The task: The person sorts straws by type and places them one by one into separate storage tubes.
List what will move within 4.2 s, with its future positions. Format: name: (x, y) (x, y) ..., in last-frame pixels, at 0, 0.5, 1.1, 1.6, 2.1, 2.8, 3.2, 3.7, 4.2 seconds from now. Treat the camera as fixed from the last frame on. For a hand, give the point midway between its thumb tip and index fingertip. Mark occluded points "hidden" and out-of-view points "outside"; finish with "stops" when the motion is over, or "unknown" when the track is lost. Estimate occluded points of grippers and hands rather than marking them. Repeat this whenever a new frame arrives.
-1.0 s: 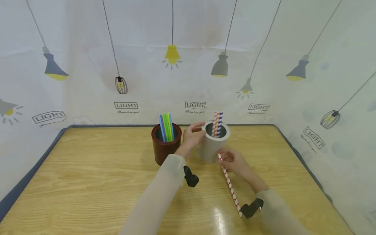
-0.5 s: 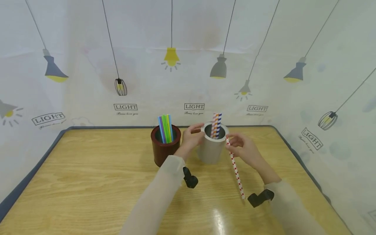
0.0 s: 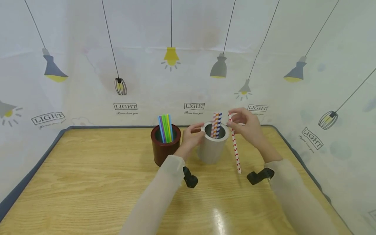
white straw with red dots: (235, 145) (231, 120) (226, 102) (225, 116) (224, 123) (222, 127) stops
right hand: (227, 118) (228, 95) (224, 79) (225, 92) (225, 104) (223, 113) (222, 116) (219, 117) (224, 117)

